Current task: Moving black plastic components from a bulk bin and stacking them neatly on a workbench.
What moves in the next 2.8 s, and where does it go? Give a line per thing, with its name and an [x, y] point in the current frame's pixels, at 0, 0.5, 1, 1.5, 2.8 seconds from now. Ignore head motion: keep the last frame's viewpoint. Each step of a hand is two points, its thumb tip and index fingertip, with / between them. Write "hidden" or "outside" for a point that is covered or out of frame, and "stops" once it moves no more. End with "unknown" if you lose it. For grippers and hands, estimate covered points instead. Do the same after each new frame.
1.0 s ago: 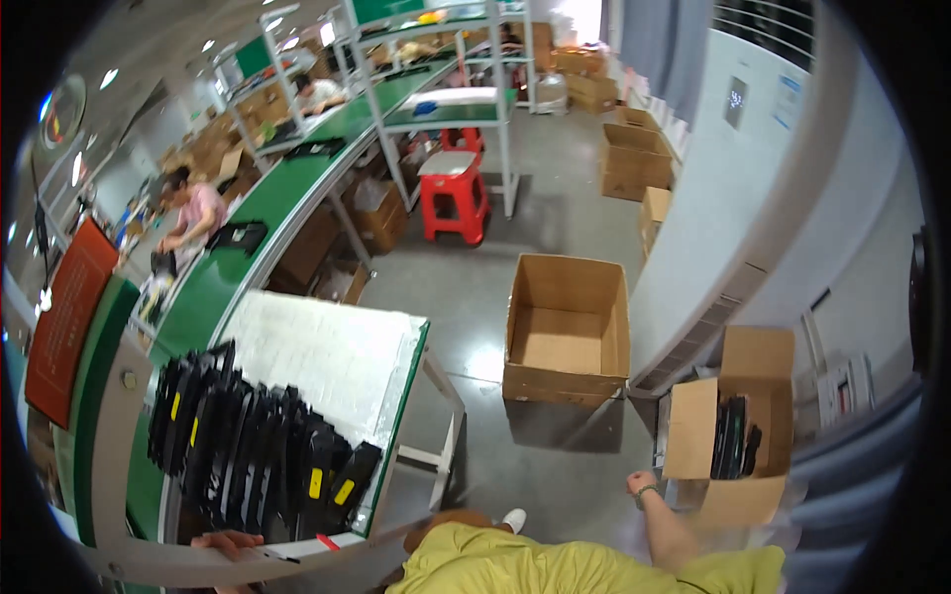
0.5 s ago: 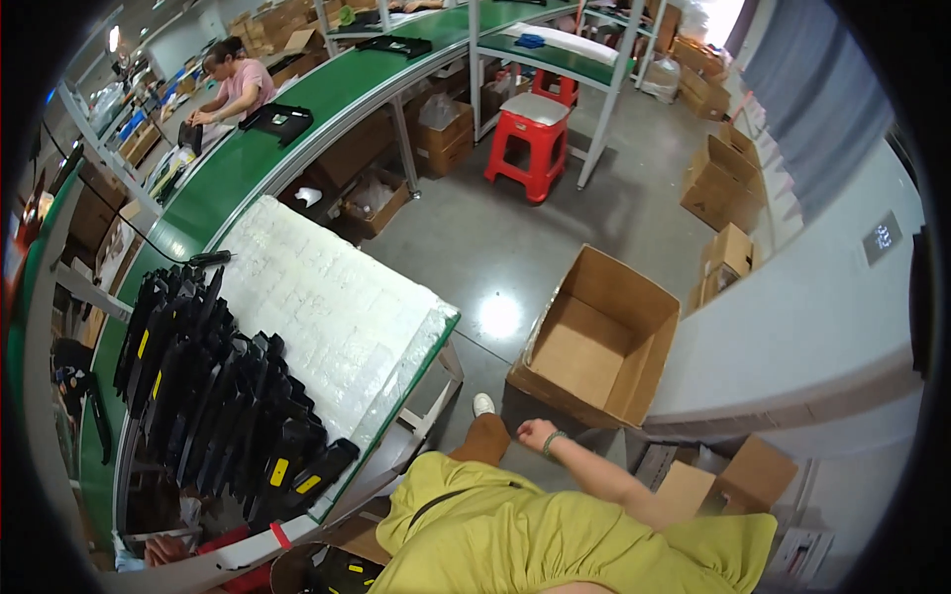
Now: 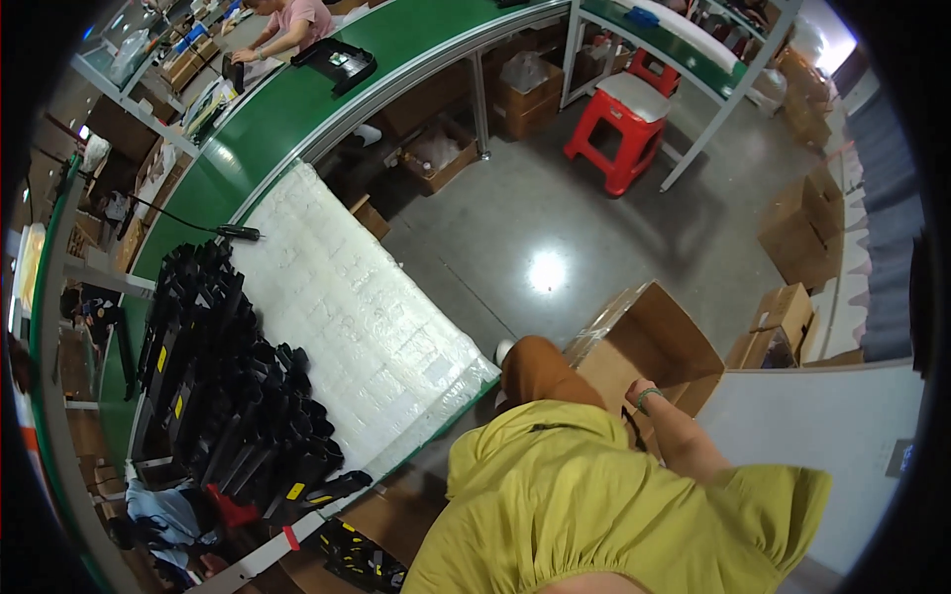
red plastic stool with a white seat: [621, 128] [621, 128] [621, 128] [626, 133] [460, 200]
left hand: [312, 461]/[320, 453] [477, 313]/[481, 316] [570, 205]/[563, 217] [502, 213]/[491, 222] [375, 264]/[333, 272]
right hand: [624, 397]/[627, 397] [625, 216]/[621, 214] [636, 189]/[636, 194] [608, 155]/[600, 166] [463, 286]/[459, 287]

